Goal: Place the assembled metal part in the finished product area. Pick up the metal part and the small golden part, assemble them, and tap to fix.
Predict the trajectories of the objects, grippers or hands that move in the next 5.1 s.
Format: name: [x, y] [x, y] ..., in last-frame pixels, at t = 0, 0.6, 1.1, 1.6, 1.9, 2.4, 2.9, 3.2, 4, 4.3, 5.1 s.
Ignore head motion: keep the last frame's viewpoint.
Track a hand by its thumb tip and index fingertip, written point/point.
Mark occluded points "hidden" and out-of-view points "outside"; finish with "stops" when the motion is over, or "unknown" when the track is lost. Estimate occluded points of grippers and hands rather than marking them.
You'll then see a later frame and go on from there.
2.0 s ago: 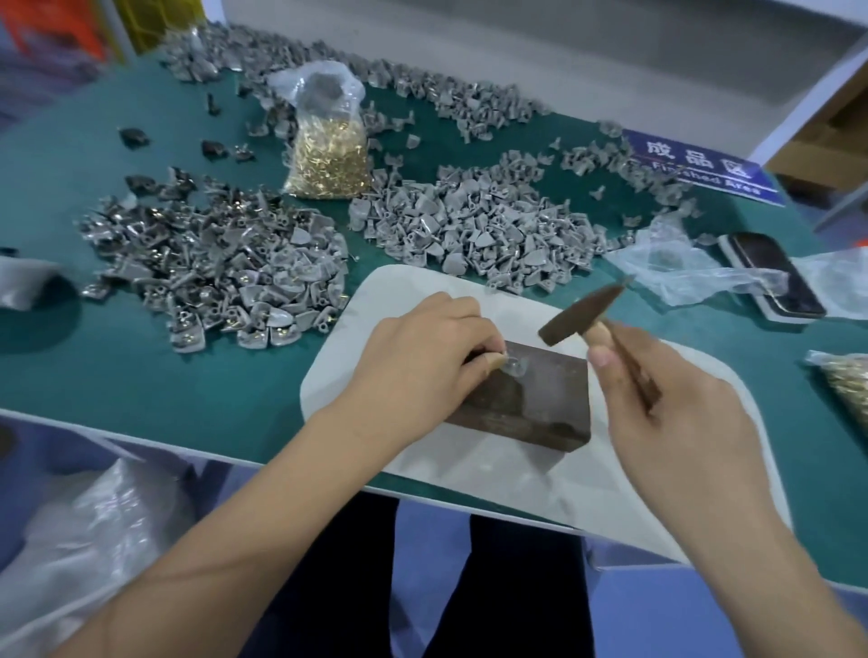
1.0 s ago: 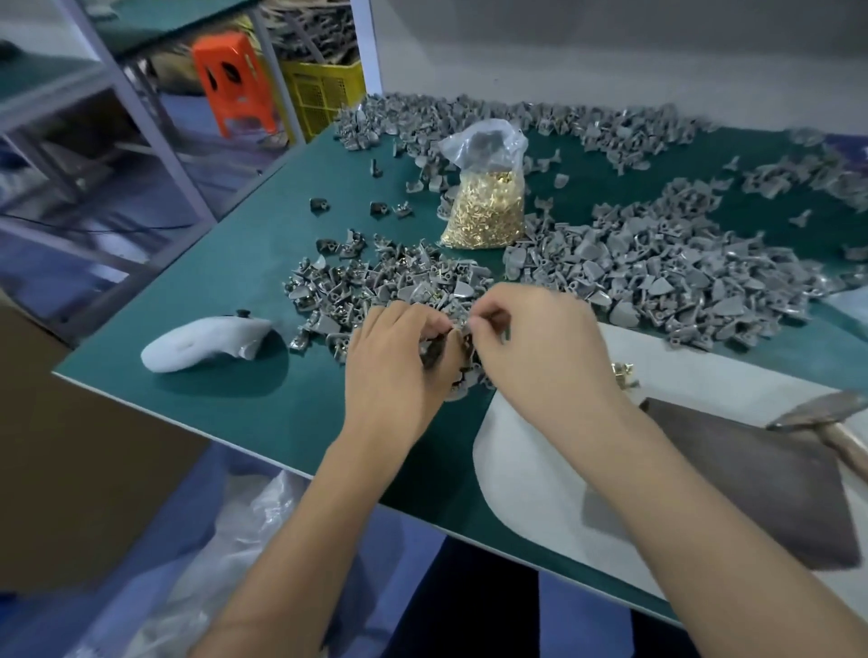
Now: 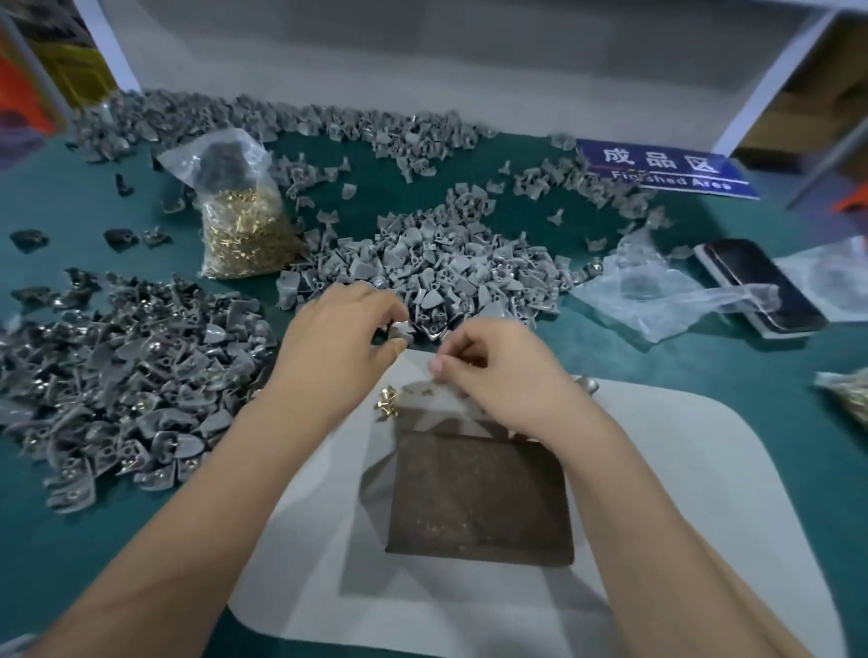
small grey metal part: [401, 330] [410, 315] [405, 305] [447, 315] [453, 332] [458, 333] [454, 332] [453, 336] [449, 343] [445, 339] [466, 336]
left hand: [405, 335]/[403, 313] [395, 322]/[399, 318] [403, 321]/[407, 280] [439, 318]/[442, 312] [465, 345]/[457, 326] [450, 337]/[453, 316] [447, 336]/[446, 326] [445, 334]/[444, 328] [445, 338]/[444, 328] [438, 335]/[441, 328] [453, 331]/[452, 321]
right hand: [430, 362]/[439, 370] [479, 330]/[479, 336] [474, 334]/[473, 336] [477, 325]/[468, 317] [467, 334]/[462, 331] [473, 320]/[465, 318] [469, 333]/[466, 339] [465, 335]/[460, 339] [460, 343]/[454, 351] [453, 336]/[446, 344] [489, 319]/[476, 317]

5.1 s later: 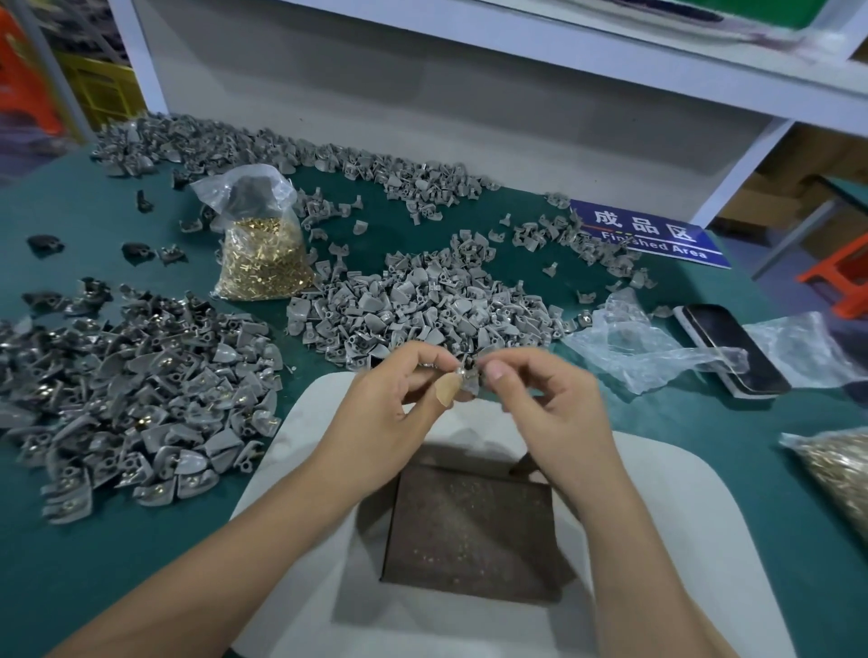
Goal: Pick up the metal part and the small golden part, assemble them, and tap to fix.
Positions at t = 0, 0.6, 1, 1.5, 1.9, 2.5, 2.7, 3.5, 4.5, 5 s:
hammer with wooden handle: [523, 467] [602, 466] [566, 522] [548, 526] [534, 532] [540, 534] [553, 528] [555, 522] [521, 541] [524, 526]
small grey metal part: [469, 379] [469, 514] [471, 509] [469, 511] [467, 517] [465, 514] [463, 514] [463, 519] [460, 523] [460, 511]
tiny golden pin: [465, 372] [468, 510] [471, 508] [469, 510] [467, 514] [465, 511] [463, 512] [463, 516] [460, 519] [460, 508]
left hand: [458, 373]/[457, 364] [457, 503]/[456, 497] [455, 507]/[451, 500] [449, 507]/[450, 503] [454, 505]/[452, 500] [448, 503]/[451, 499] stops
right hand: [491, 364]/[479, 361] [616, 475]/[612, 477] [592, 527]/[559, 514] [578, 546]/[537, 508] [555, 541]/[530, 506] [565, 539]/[537, 511] [572, 536]/[546, 508] [574, 546]/[547, 501] [555, 543]/[532, 507] [553, 551]/[532, 501]

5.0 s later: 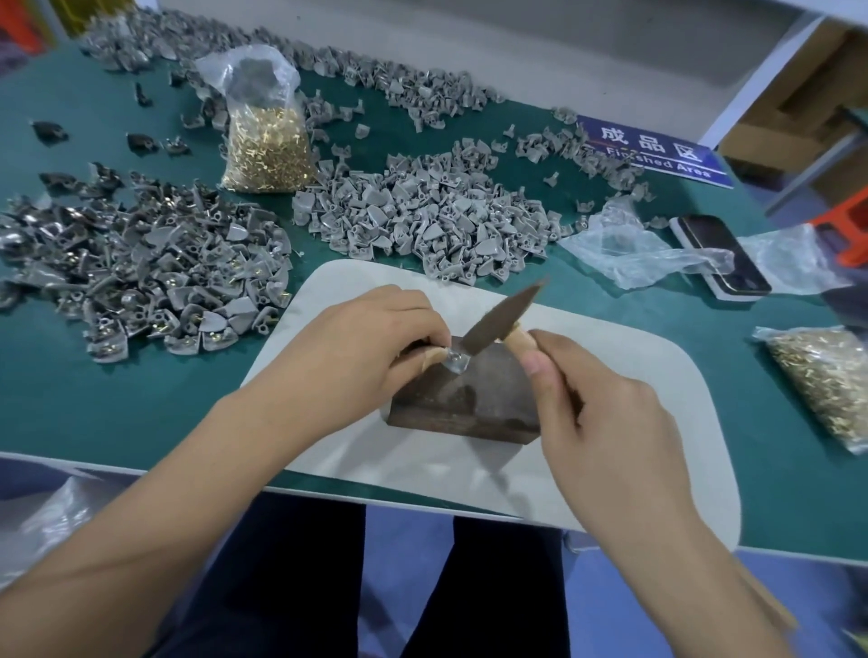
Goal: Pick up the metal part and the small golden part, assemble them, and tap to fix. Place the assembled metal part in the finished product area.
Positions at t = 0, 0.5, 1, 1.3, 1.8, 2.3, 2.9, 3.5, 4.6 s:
hammer with wooden handle: [511, 334] [520, 333] [506, 349] [514, 331] [583, 303] [586, 315] [590, 326] stops
small grey metal part: [457, 360] [455, 369] [453, 368] [455, 368] [456, 367] [457, 339] [221, 259] hidden hidden
tiny golden pin: [457, 357] [455, 366] [453, 365] [455, 366] [456, 364] [457, 336] hidden hidden hidden
left hand: [444, 353]/[445, 352] [441, 354]/[442, 353] [440, 353]/[441, 353] [440, 354]/[441, 353] [441, 356]/[442, 356] [435, 343]/[434, 343] [206, 282]/[206, 263] [189, 221]/[205, 239] [449, 270]/[449, 264]
right hand: [534, 359]/[520, 338] [539, 358]/[521, 339] [537, 366]/[521, 342] [543, 357]/[526, 331] [601, 334]/[588, 300] [507, 313]/[499, 294] [239, 258]/[223, 263] [327, 214]/[318, 227] [473, 263]/[463, 261]

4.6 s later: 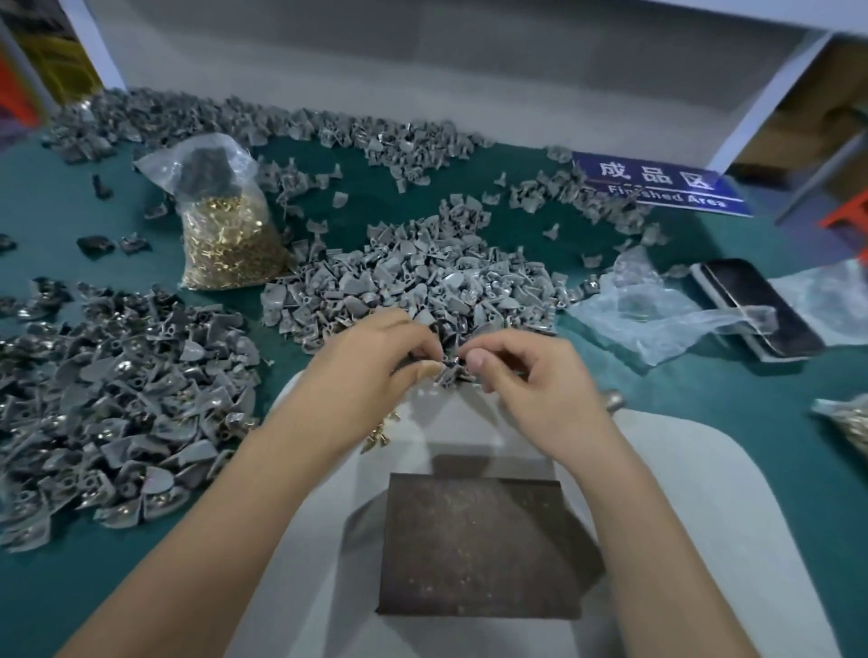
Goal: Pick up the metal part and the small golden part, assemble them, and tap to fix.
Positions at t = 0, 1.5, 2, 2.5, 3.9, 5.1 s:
hammer with wooden handle: [613, 402] [613, 402] [613, 402] [613, 402] hidden [570, 455]
small grey metal part: [449, 364] [459, 334] [457, 344] [462, 347] [475, 355] [485, 527]
tiny golden pin: hidden hidden [458, 340] [464, 344] hidden [483, 525]
left hand: [441, 364]/[441, 355] [447, 339]/[454, 320] [451, 348]/[455, 334] [456, 349]/[462, 334] [466, 360]/[470, 347] [470, 528]/[469, 520]
right hand: [469, 354]/[457, 354] [467, 329]/[467, 319] [468, 346]/[462, 333] [476, 348]/[468, 346] [487, 359]/[481, 352] [610, 537]/[560, 500]

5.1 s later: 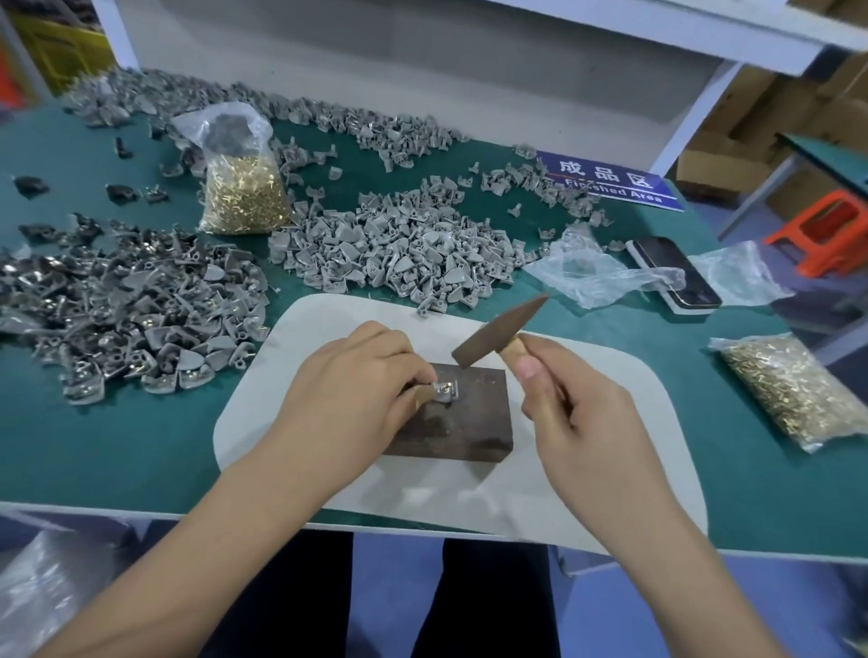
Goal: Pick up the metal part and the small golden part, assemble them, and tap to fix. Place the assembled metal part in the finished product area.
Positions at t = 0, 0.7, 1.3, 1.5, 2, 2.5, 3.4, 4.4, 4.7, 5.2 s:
hammer with wooden handle: [510, 347] [509, 354] [486, 365] [478, 368] [479, 369] [489, 348] [479, 365] [560, 365] stops
small grey metal part: [445, 391] [440, 393] [436, 393] [432, 396] [432, 395] [431, 395] [428, 393] [397, 368] [286, 343] [185, 285]
tiny golden pin: [443, 389] [440, 392] [436, 390] [432, 394] [432, 393] [431, 393] [428, 390] [396, 367] [286, 341] hidden
left hand: [433, 391]/[433, 386] [430, 389]/[425, 383] [428, 386]/[425, 384] [427, 384]/[424, 380] [425, 385]/[424, 380] [424, 384]/[422, 377] [419, 382]/[418, 379] [378, 378]/[381, 373] [268, 358]/[268, 348] [176, 299]/[169, 293]
right hand: [524, 361]/[496, 354] [521, 371]/[498, 354] [507, 379]/[490, 353] [498, 375]/[478, 359] [497, 383]/[483, 354] [509, 365]/[497, 338] [497, 379]/[485, 351] [403, 371]/[394, 354] [303, 346]/[283, 333] [196, 275]/[181, 275]

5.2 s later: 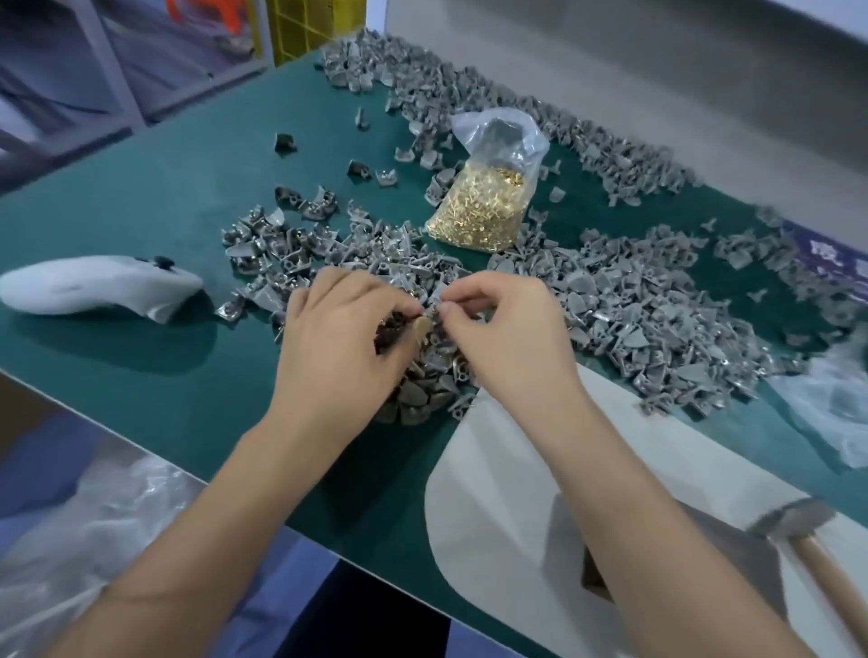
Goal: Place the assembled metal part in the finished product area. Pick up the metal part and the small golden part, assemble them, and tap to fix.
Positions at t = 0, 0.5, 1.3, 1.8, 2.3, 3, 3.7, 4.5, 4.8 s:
small grey metal part: hidden hidden hidden [682, 392] [703, 363] [723, 386] [737, 394] [734, 381] [739, 376]
left hand: [422, 324]/[413, 313] [435, 328]/[433, 317] [636, 381]/[647, 382] [662, 402]/[673, 390] [695, 365]/[717, 351] [713, 380]/[721, 365] [721, 406]/[759, 382] [724, 392]/[737, 362] [726, 370]/[722, 349]
right hand: [445, 302]/[433, 300] [570, 296]/[555, 295] [664, 388]/[663, 393] [713, 400]/[719, 391] [806, 377]/[772, 420] [737, 395]/[736, 403] [758, 395]/[762, 396] [767, 392]/[771, 393] [783, 392]/[769, 396]

